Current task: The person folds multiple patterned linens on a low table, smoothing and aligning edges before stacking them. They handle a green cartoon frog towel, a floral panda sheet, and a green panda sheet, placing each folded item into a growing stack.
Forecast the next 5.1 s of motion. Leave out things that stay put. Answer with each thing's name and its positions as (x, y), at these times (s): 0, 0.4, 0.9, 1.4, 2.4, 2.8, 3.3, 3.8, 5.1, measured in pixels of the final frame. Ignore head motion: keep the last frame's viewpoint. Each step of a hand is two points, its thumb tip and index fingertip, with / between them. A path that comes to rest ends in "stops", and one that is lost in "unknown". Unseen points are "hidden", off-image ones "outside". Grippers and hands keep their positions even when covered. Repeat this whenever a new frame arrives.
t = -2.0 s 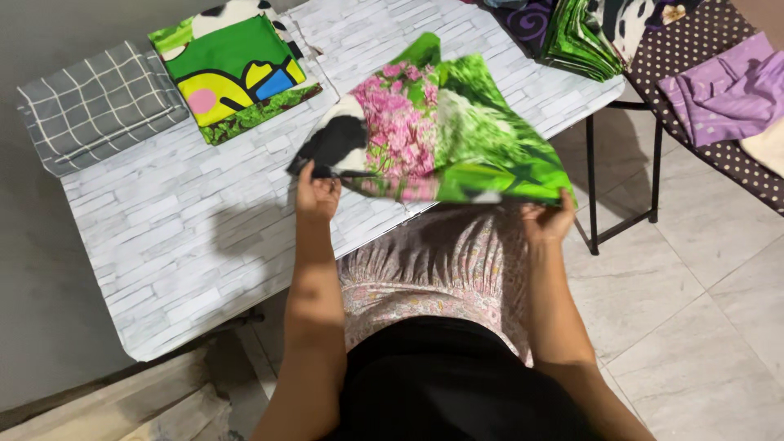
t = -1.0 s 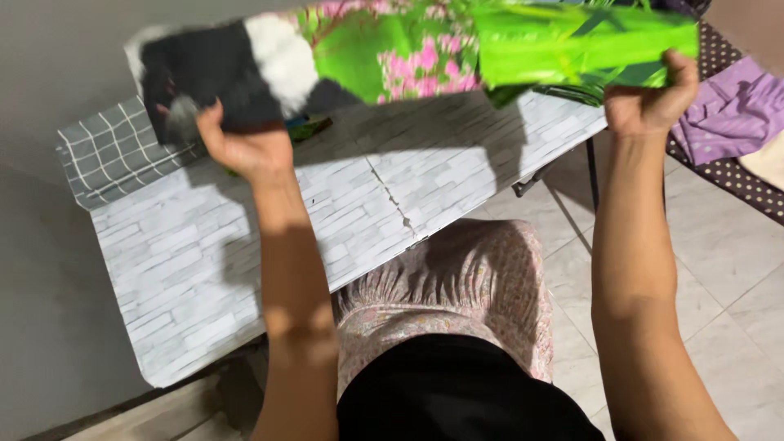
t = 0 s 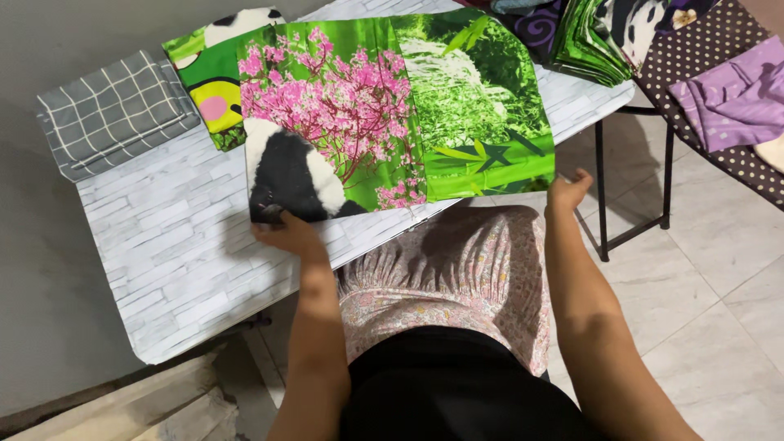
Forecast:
left hand: (279, 209)/(252, 215) (400, 191)/(401, 183) (433, 200)/(429, 201) (437, 202)/(433, 202) (431, 118)/(426, 119) (420, 124)/(417, 111) (446, 170)/(438, 143) (408, 183)/(392, 158) (388, 147)/(377, 140)
right hand: (561, 171)/(576, 159) (467, 187)/(464, 180) (445, 209)/(444, 198) (444, 205)/(440, 193) (445, 208)/(443, 199) (444, 213)/(442, 204) (508, 190)/(506, 186) (534, 180)/(520, 175) (484, 140)/(486, 137)

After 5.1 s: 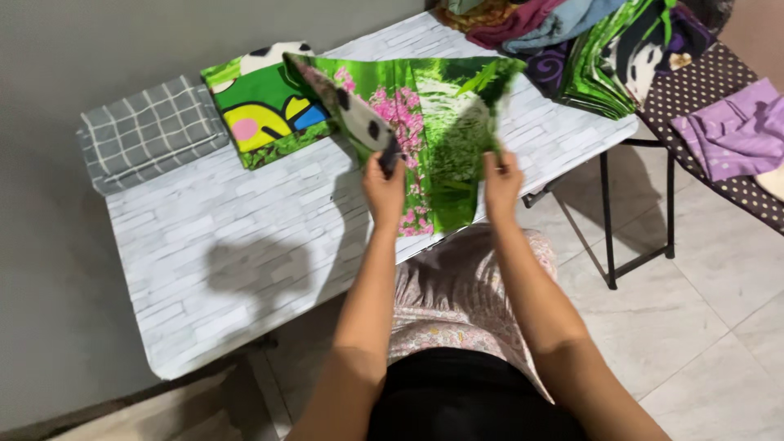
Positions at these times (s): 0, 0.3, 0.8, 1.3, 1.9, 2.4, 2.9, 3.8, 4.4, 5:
green panda and pink blossom cloth: (423, 132) (424, 131) (419, 126) (415, 124) (419, 131) (422, 127) (469, 114) (488, 6) (439, 131) (445, 133)
left hand: (399, 161)/(389, 155) (433, 172)/(432, 166) (434, 182)/(432, 169) (435, 180)/(435, 174) (415, 152)/(404, 121) (382, 75)/(393, 61) (365, 40)/(368, 1) outside (417, 220)/(418, 210) (419, 229)/(411, 209)
right hand: (490, 157)/(491, 155) (444, 175)/(447, 162) (444, 181)/(442, 161) (446, 189)/(438, 169) (439, 227)/(436, 212) (471, 220)/(473, 193) (563, 140)/(586, 128) outside (519, 205)/(511, 188) (442, 229)/(432, 212)

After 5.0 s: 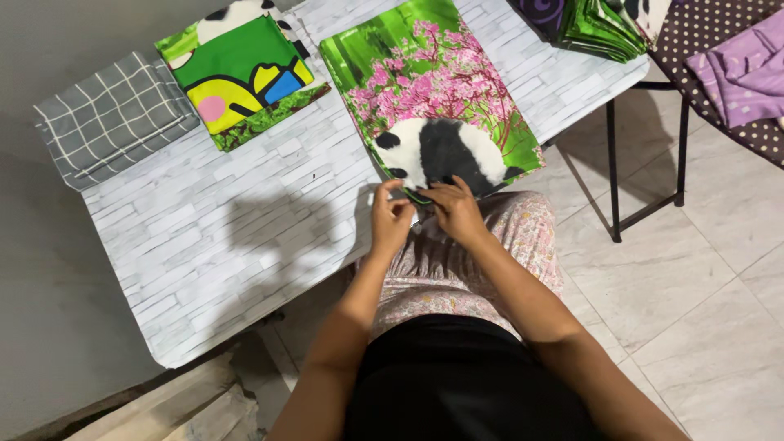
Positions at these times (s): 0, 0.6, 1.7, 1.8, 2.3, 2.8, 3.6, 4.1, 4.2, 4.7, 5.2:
green panda and pink blossom cloth: (431, 103) (479, 139) (429, 76) (434, 106) (434, 109) (437, 105) (437, 105) (437, 105) (435, 107) (430, 108) (431, 122)
left hand: (410, 207)/(400, 185) (389, 138)/(383, 138) (335, 166)/(336, 164) (343, 182)/(345, 178) (351, 190)/(334, 178) (433, 149)/(414, 126) (410, 135)/(392, 116) (388, 106)/(373, 88) (378, 109)/(362, 89) (376, 126)/(355, 110) (345, 152)/(333, 132)
right hand: (435, 206)/(423, 189) (564, 215)/(559, 218) (584, 94)/(581, 87) (574, 113)/(566, 109) (567, 130)/(579, 112) (453, 144)/(462, 114) (497, 106)/(504, 85) (469, 109)/(476, 82) (476, 107)/(484, 79) (451, 114)/(458, 84) (397, 220)/(395, 186)

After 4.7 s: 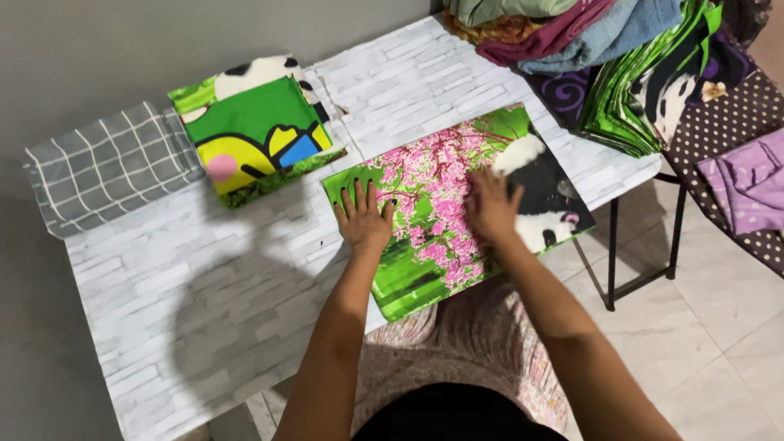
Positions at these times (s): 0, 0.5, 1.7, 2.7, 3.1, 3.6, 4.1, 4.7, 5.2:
green panda and pink blossom cloth: (456, 208) (458, 227) (462, 253) (468, 235) (463, 235) (464, 231) (482, 225) (478, 226) (485, 209)
left hand: (391, 203)/(370, 183) (355, 227)/(345, 203) (342, 283)/(343, 273) (388, 219)/(396, 212) (406, 178)/(405, 174) (410, 169)/(398, 172) (478, 208)/(478, 188) (431, 183)/(428, 158) (418, 160)/(406, 144)
right hand: (469, 199)/(479, 169) (406, 310)/(406, 273) (504, 323)/(494, 312) (540, 227)/(534, 228) (542, 222)/(549, 221) (543, 207)/(553, 210) (504, 213)/(512, 180) (535, 203)/(541, 185) (560, 176)/(570, 158)

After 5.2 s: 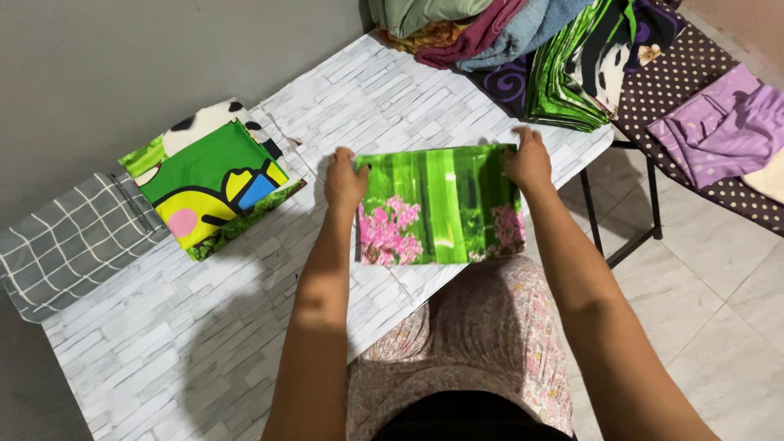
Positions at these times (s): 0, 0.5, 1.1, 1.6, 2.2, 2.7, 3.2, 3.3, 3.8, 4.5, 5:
green panda and pink blossom cloth: (439, 205) (441, 210) (437, 209) (434, 215) (431, 221) (431, 221) (431, 218) (435, 216) (475, 235) (417, 204) (409, 205)
left hand: (368, 171)/(352, 158) (357, 231)/(356, 232) (373, 256)/(359, 236) (369, 253)/(349, 234) (400, 238)/(396, 211) (414, 246)/(396, 220) (387, 261)/(370, 237) (394, 270)/(371, 244) (400, 272)/(404, 259) (382, 249)/(380, 244) (373, 256)/(359, 232)
right hand: (505, 159)/(511, 140) (503, 230)/(499, 212) (517, 238)/(518, 224) (507, 242)/(515, 231) (498, 235)/(506, 207) (454, 248)/(457, 221) (498, 242)/(525, 232) (497, 241)/(503, 252) (555, 203)/(542, 200) (419, 222)/(419, 183) (468, 260)/(459, 243)

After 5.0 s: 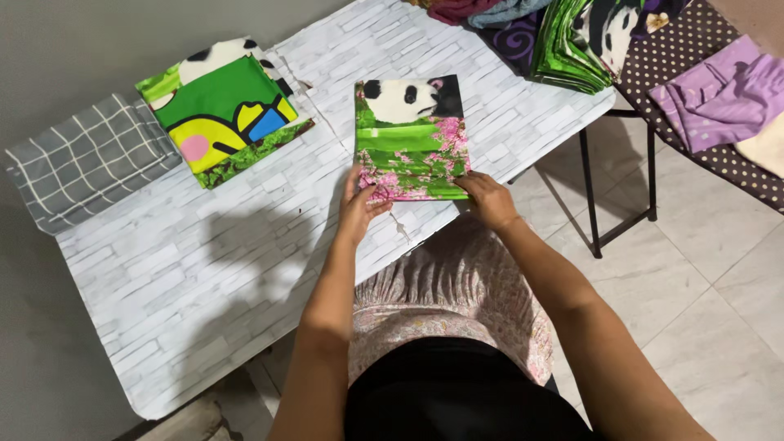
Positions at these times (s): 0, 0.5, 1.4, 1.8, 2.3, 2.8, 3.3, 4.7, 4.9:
green panda and pink blossom cloth: (410, 138) (406, 156) (416, 167) (413, 183) (417, 180) (415, 179) (415, 179) (361, 152) (281, 88)
left hand: (373, 188)/(361, 168) (364, 217)/(364, 186) (372, 173)/(364, 186) (370, 184)/(361, 199) (367, 173)/(359, 170) (382, 174)/(374, 164) (413, 173)/(401, 144) (322, 177)/(311, 159) (240, 117)/(221, 95)
right hand: (463, 197)/(456, 178) (464, 203)/(457, 171) (463, 173)/(470, 177) (463, 190)/(464, 197) (469, 187)/(472, 187) (461, 188)/(465, 148) (422, 172)/(433, 144) (402, 141)/(402, 132) (331, 73)/(328, 60)

